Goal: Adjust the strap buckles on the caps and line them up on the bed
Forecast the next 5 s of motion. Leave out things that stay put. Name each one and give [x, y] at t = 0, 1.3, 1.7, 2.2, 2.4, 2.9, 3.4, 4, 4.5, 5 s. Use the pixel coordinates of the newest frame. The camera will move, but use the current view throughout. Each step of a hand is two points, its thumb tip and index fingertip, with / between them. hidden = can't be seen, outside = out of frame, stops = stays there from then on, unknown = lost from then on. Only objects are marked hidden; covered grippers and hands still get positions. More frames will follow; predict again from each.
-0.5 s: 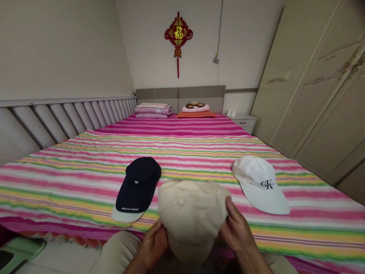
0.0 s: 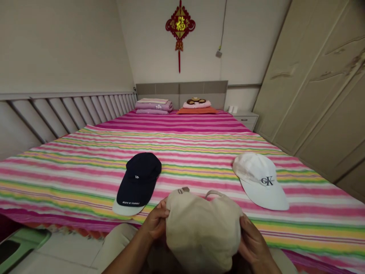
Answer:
beige baseball cap: [202, 228] [203, 244] [197, 247] [196, 246] [196, 248] [197, 251] [198, 252] [200, 253] stops
left hand: [171, 215]/[177, 200] [187, 206]/[188, 203] [189, 208]/[190, 206] [189, 204]/[191, 206] [191, 205]/[193, 208] [194, 210]/[193, 204] [195, 210]/[195, 205] [198, 211]/[198, 206] [193, 216]/[193, 208] [197, 222]/[194, 208]
right hand: [237, 216]/[226, 204] [253, 224]/[235, 222] [235, 196]/[224, 205] [222, 198]/[213, 200] [227, 193]/[220, 202] [209, 207]/[216, 223] [205, 207]/[213, 220] [205, 214]/[210, 223] [204, 211]/[209, 220] [205, 209]/[211, 218]

